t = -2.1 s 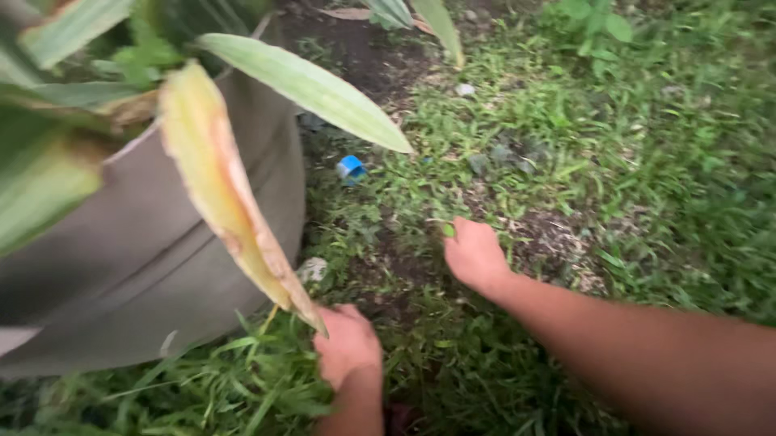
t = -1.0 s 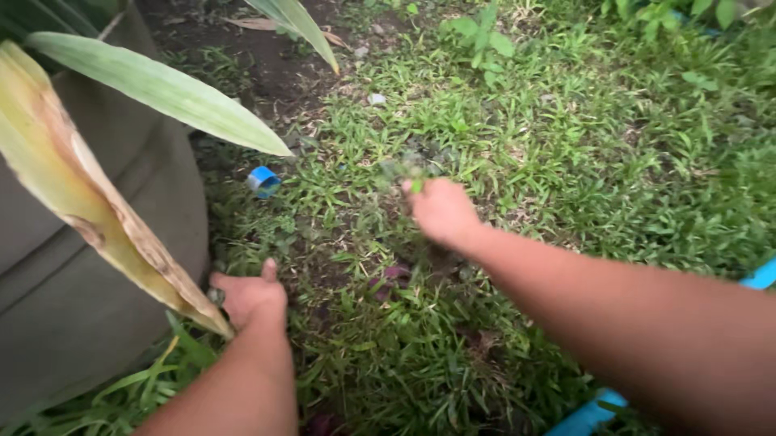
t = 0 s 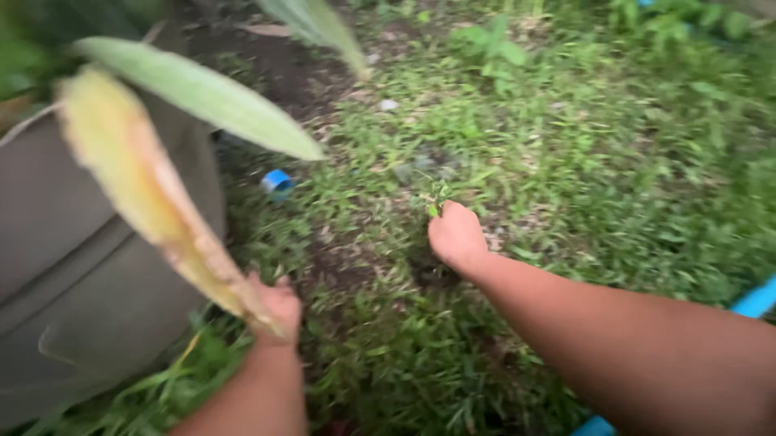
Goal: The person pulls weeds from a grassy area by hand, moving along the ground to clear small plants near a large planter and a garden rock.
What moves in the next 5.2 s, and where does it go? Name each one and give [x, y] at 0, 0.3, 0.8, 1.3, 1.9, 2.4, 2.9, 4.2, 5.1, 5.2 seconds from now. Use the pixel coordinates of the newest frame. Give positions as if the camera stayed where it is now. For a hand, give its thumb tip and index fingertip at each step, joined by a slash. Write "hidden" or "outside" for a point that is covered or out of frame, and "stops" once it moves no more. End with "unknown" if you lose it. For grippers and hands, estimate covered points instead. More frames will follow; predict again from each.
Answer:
bunch of pulled grass and weeds: [434, 216] [483, 205] [413, 242] [433, 198] [432, 258] [441, 246] [443, 241] [508, 212] [554, 210] [529, 206]
tuft of green grass: hidden [266, 255] [366, 247] [269, 255] [292, 213] [367, 208] hidden hidden hidden hidden
left hand: [271, 290]/[230, 295] [266, 282]/[256, 278] [382, 263]/[368, 266] [269, 254]/[221, 261] [298, 229]/[286, 219] [364, 222]/[353, 204] [264, 239]/[239, 235] [330, 207]/[312, 200] [391, 186]/[377, 198] [416, 206]/[405, 220]
right hand: [441, 220]/[444, 219] [490, 169]/[500, 182] [391, 249]/[432, 235] [433, 206]/[443, 201] [424, 255]/[440, 266] [428, 230]/[435, 235] [436, 231]/[443, 238] [511, 203]/[531, 218] [532, 192]/[559, 201] [502, 193]/[529, 199]

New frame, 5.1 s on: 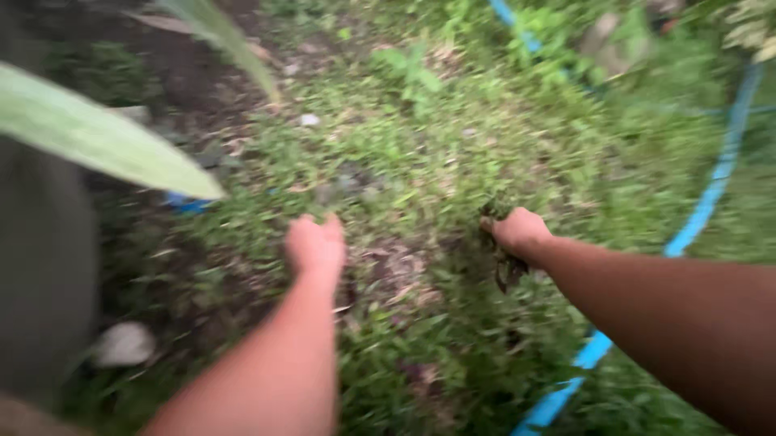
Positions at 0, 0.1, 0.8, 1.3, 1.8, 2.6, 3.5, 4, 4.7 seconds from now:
bunch of pulled grass and weeds: [500, 240] [476, 236] [500, 227] [495, 255] [471, 244] [511, 396] [554, 273] [578, 217] [558, 232]
left hand: [333, 213]/[317, 226] [362, 237]/[349, 252] [391, 306]/[370, 306] [430, 305]/[419, 298] [418, 293]/[400, 291] [413, 233]/[391, 228] [547, 244]/[538, 261] [565, 233]/[549, 265] [544, 259]/[535, 263]
right hand: [479, 222]/[503, 230] [451, 224]/[476, 229] [506, 196]/[516, 215] [476, 252]/[488, 252] [446, 235]/[471, 233] outside/[510, 407] [556, 280]/[564, 281] [562, 209]/[588, 231] [557, 248]/[565, 252]

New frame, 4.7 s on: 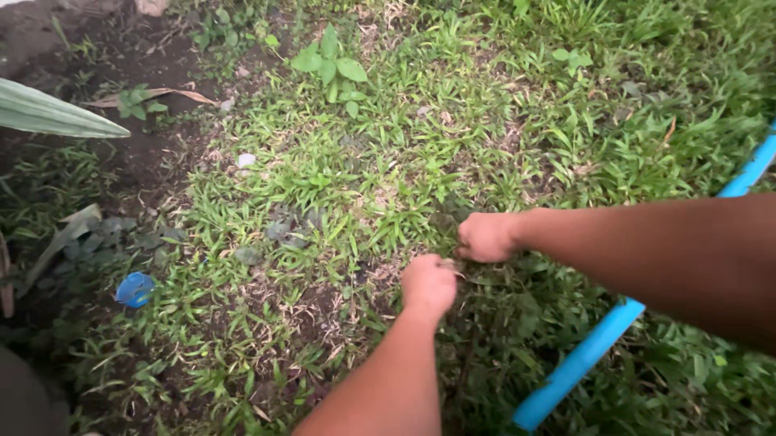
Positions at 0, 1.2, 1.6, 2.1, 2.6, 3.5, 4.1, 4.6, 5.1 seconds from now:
bunch of pulled grass and weeds: [461, 233] [497, 180] [466, 202] [450, 223] [525, 191] [461, 221] [426, 267] [361, 218] [334, 250]
left hand: [448, 271]/[442, 274] [392, 239]/[385, 249] [407, 254]/[397, 257] [341, 247]/[320, 249] [400, 283]/[395, 285] [397, 254]/[391, 273] [313, 263]/[296, 265] [278, 202]/[264, 199] [221, 244]/[220, 245]
right hand: [458, 255]/[476, 254] [508, 184]/[520, 194] [437, 207]/[492, 208] [435, 230]/[457, 230] [515, 197]/[511, 200] [451, 230]/[475, 227] [427, 283]/[461, 281] [344, 220]/[365, 218] [340, 249]/[348, 247]

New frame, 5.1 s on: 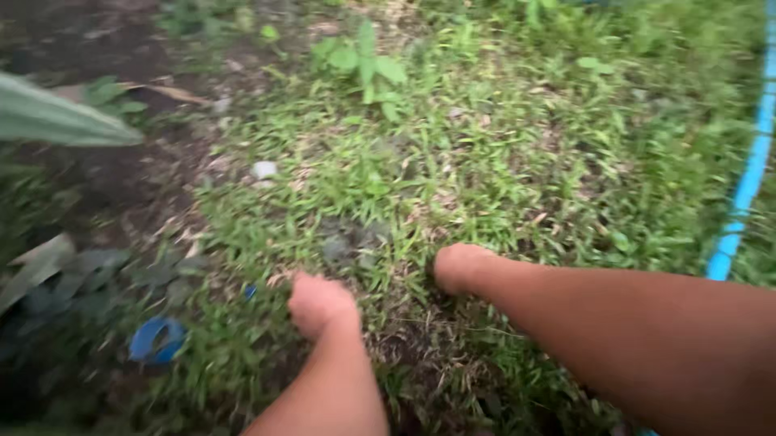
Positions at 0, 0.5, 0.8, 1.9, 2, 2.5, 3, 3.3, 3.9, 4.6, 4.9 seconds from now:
bunch of pulled grass and weeds: [439, 276] [434, 283] [395, 243] [378, 256] [375, 251] [346, 247] [363, 241] [424, 224] [411, 165] [420, 198] [421, 181]
dark purple-leaved weed: [347, 242] [347, 242] [347, 242] [357, 268] [355, 263] [330, 254] [308, 246] [349, 255] [347, 256] [345, 259] [353, 231]
left hand: [321, 281]/[315, 280] [312, 255]/[309, 269] [363, 262]/[323, 248] [372, 287]/[368, 276] [367, 290]/[363, 275] [275, 250]/[276, 271] [316, 239]/[299, 245] [348, 236]/[320, 228] [387, 243]/[381, 246] [358, 257]/[338, 267] [363, 234]/[347, 233]
right hand: [451, 275]/[453, 272] [442, 293]/[449, 287] [390, 255]/[417, 263] [403, 272]/[408, 273] [375, 268]/[398, 269] [337, 241]/[386, 245] [363, 250]/[386, 247] [420, 224]/[445, 231] [408, 170]/[430, 159] [425, 200]/[433, 193] [413, 172]/[428, 173]

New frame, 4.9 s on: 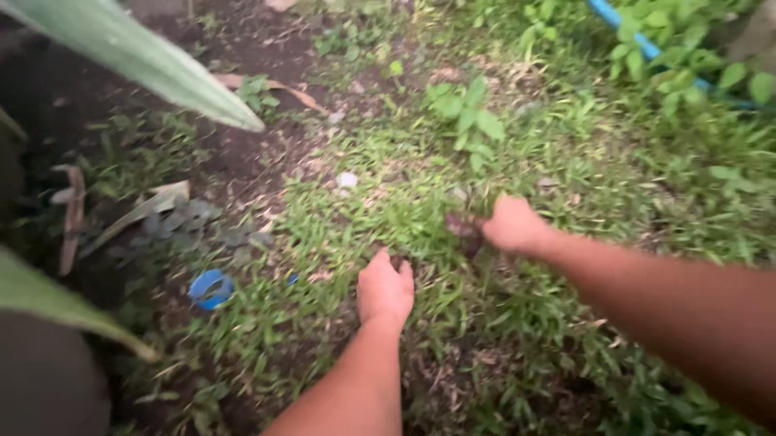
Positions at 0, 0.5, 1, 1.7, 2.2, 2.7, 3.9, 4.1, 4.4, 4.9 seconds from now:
bunch of pulled grass and weeds: [473, 233] [492, 260] [489, 291] [531, 208] [559, 279] [539, 233] [709, 178] [680, 222] [651, 273] [629, 314]
dark purple-leaved weed: [393, 259] [389, 217] [432, 239] [449, 249] [466, 270] [440, 250] [528, 252] [544, 251] [550, 246] [619, 226]
left hand: [401, 265]/[387, 260] [399, 225]/[395, 222] [422, 249]/[417, 244] [457, 262]/[448, 265] [471, 288]/[458, 283] [450, 263]/[432, 260] [533, 254]/[516, 262] [557, 257]/[545, 255] [562, 250]/[546, 247] [643, 224]/[594, 240]
right hand: [468, 221]/[483, 227] [511, 263]/[510, 281] [505, 298]/[512, 303] [537, 219]/[551, 227] [567, 278]/[577, 291] [543, 232]/[543, 253] [703, 195]/[705, 203] [671, 235]/[698, 249] [630, 284]/[675, 294] [647, 320]/[649, 319]

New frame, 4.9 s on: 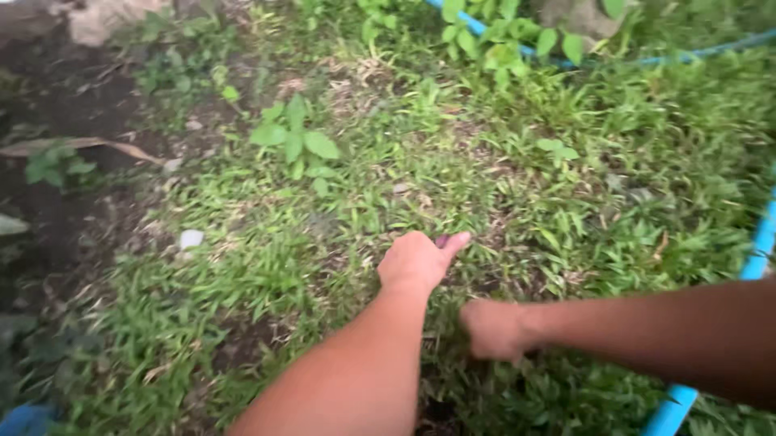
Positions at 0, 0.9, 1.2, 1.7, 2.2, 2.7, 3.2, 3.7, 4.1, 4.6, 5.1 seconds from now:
bunch of pulled grass and weeds: [468, 332] [484, 283] [421, 323] [448, 269] hidden hidden hidden hidden hidden hidden hidden
dark purple-leaved weed: [443, 242] [359, 278] [346, 313] hidden hidden hidden hidden hidden hidden hidden hidden
left hand: [461, 239]/[425, 259] [368, 268]/[362, 271] [352, 294]/[353, 304] [409, 402]/[392, 391] [417, 404]/[414, 383] [377, 336]/[354, 308] [389, 375]/[364, 346] [411, 387]/[386, 366] [340, 240]/[300, 247] [296, 243]/[295, 258] [279, 212]/[277, 233]
right hand: [483, 337]/[488, 332] [470, 308]/[510, 297] [414, 353]/[428, 339] [450, 272]/[455, 273] [474, 197]/[513, 203] [469, 222]/[483, 227] [479, 227]/[484, 231] [475, 229]/[477, 234] [487, 241]/[488, 237] [361, 253]/[399, 250] [377, 214]/[396, 237]

